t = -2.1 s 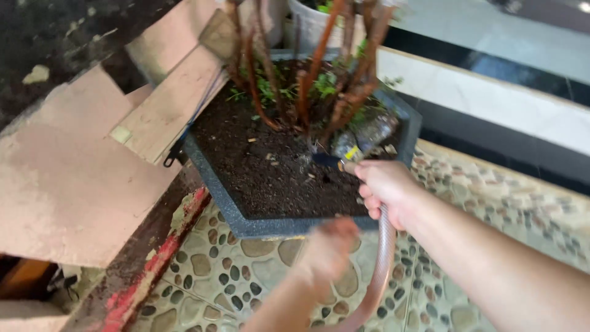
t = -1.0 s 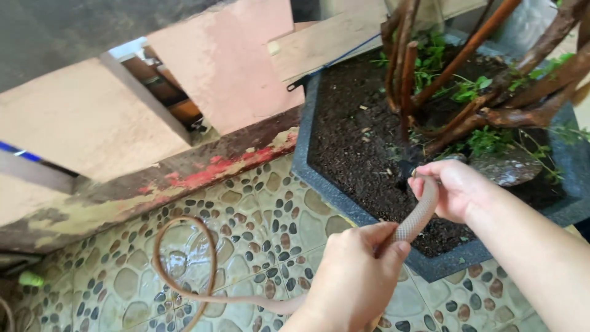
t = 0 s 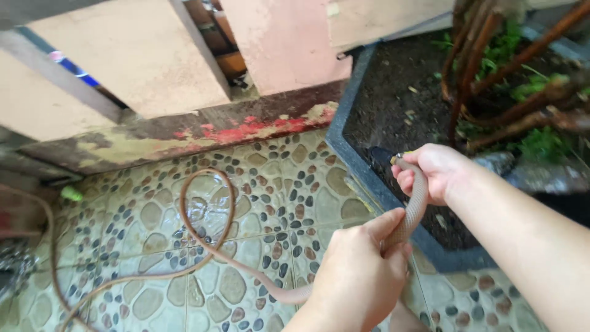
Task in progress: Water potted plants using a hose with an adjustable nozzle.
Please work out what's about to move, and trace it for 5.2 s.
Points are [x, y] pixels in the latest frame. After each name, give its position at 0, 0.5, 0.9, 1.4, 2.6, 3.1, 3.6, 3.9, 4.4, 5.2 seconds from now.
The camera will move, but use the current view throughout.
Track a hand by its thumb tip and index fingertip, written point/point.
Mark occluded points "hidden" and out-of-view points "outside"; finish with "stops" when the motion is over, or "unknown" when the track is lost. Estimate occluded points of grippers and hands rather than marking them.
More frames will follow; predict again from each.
beige garden hose with black spray nozzle: [417, 203] [424, 177] [425, 163] [434, 168] [481, 251] [441, 179] [424, 162] [428, 159] [437, 166] [457, 191]
left hand: [405, 246]/[402, 213] [432, 188]/[430, 175] [440, 169]/[432, 158] [452, 182]/[441, 168] [499, 313]/[487, 277] [460, 205]/[445, 184] [439, 180]/[426, 164] [442, 175]/[433, 159] [452, 188]/[440, 169] [475, 221]/[468, 204]
right hand: [403, 157]/[397, 164] [396, 148]/[395, 153] [395, 139]/[396, 143] [401, 143]/[405, 148] [438, 198]/[448, 206] [399, 150]/[407, 153] [391, 130]/[396, 136] [398, 130]/[401, 133] [407, 133]/[414, 139] [420, 150]/[424, 155]

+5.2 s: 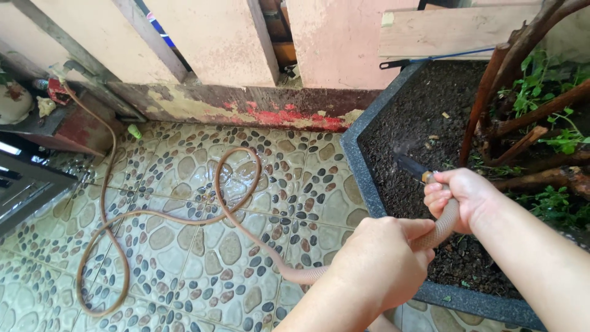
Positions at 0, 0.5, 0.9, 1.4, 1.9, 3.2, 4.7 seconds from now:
beige garden hose with black spray nozzle: [445, 224] [442, 231] [455, 275] outside outside outside [469, 273]
left hand: [433, 256]/[436, 239] [429, 271]/[432, 240] outside/[437, 296] outside outside outside outside/[462, 295]
right hand: [432, 174]/[433, 180] [418, 173]/[423, 181] [441, 210]/[444, 220] [441, 268]/[443, 278] [482, 296]/[484, 303] [561, 317]/[571, 329] [443, 195]/[445, 202]

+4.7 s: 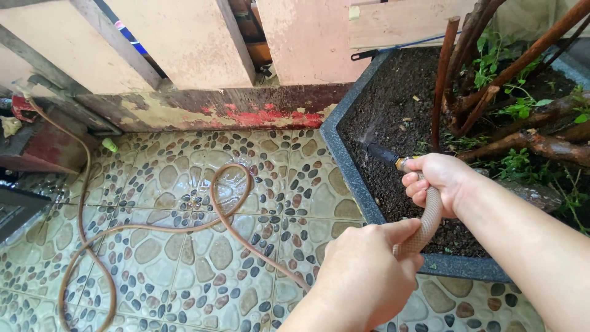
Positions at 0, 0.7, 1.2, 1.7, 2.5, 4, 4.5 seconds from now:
beige garden hose with black spray nozzle: [430, 218] [432, 221] [446, 248] [480, 279] outside [401, 171] [408, 160]
left hand: [418, 260]/[420, 227] [420, 267]/[424, 247] [442, 293]/[440, 278] outside/[488, 319] outside [380, 182]/[387, 176] [384, 176]/[392, 160]
right hand: [407, 163]/[409, 168] [409, 167]/[409, 176] [427, 195]/[427, 202] [443, 212]/[447, 218] [463, 254]/[469, 262] [392, 139]/[394, 143] [402, 118]/[403, 125]

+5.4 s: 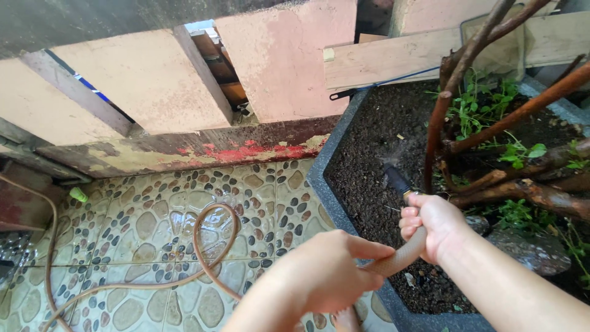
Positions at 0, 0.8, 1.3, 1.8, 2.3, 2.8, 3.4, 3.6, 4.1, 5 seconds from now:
beige garden hose with black spray nozzle: [412, 248] [455, 296] outside outside outside outside outside outside outside outside
left hand: [379, 285]/[390, 257] outside/[446, 328] outside outside outside outside outside outside outside outside
right hand: [410, 194]/[411, 198] [422, 207]/[430, 222] [496, 263]/[499, 274] [539, 271]/[544, 283] outside outside [526, 275]/[530, 285] [515, 276]/[519, 286] [527, 290]/[533, 302] [508, 309]/[509, 319]

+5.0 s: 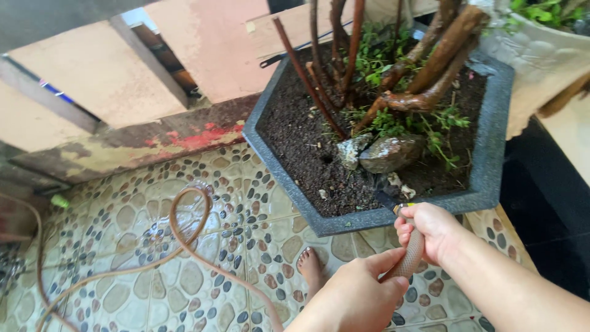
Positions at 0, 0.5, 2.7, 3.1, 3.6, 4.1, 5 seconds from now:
beige garden hose with black spray nozzle: [413, 253] [396, 249] [415, 242] [442, 254] [422, 258] [407, 267] [469, 241]
left hand: [406, 286]/[404, 258] [381, 281]/[385, 252] [404, 271]/[412, 242] [435, 292]/[433, 252] [415, 300]/[413, 258] [415, 288]/[413, 260] [478, 258]/[460, 228]
right hand: [402, 210]/[401, 215] [390, 207]/[389, 215] [405, 161]/[400, 165] [418, 161]/[405, 164] [402, 178]/[396, 183] [400, 197]/[405, 173] [461, 161]/[455, 139]

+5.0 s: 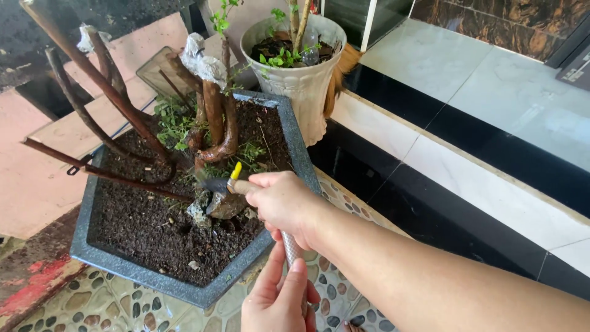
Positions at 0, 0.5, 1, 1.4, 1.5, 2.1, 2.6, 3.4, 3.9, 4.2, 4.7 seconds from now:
beige garden hose with black spray nozzle: [291, 249] [291, 254] [274, 264] [274, 266] [274, 267] [292, 264] [263, 225] [272, 256] [345, 327] [369, 316] [313, 287]
left hand: [301, 258]/[288, 240] [302, 265]/[292, 247] [283, 275]/[279, 255] [284, 277]/[278, 257] [284, 276]/[278, 257] [300, 275]/[295, 258] [269, 239]/[274, 234] [283, 273]/[291, 250] outside/[354, 322] outside/[376, 311] [330, 310]/[315, 290]
right hand: [250, 197]/[246, 180] [253, 206]/[246, 194] [238, 213]/[239, 193] [237, 215]/[230, 202] [237, 214]/[230, 200] [258, 216]/[256, 198] [261, 206]/[255, 216] [264, 249]/[255, 264] [305, 288]/[282, 287] [331, 280]/[305, 277] [283, 255]/[265, 248]

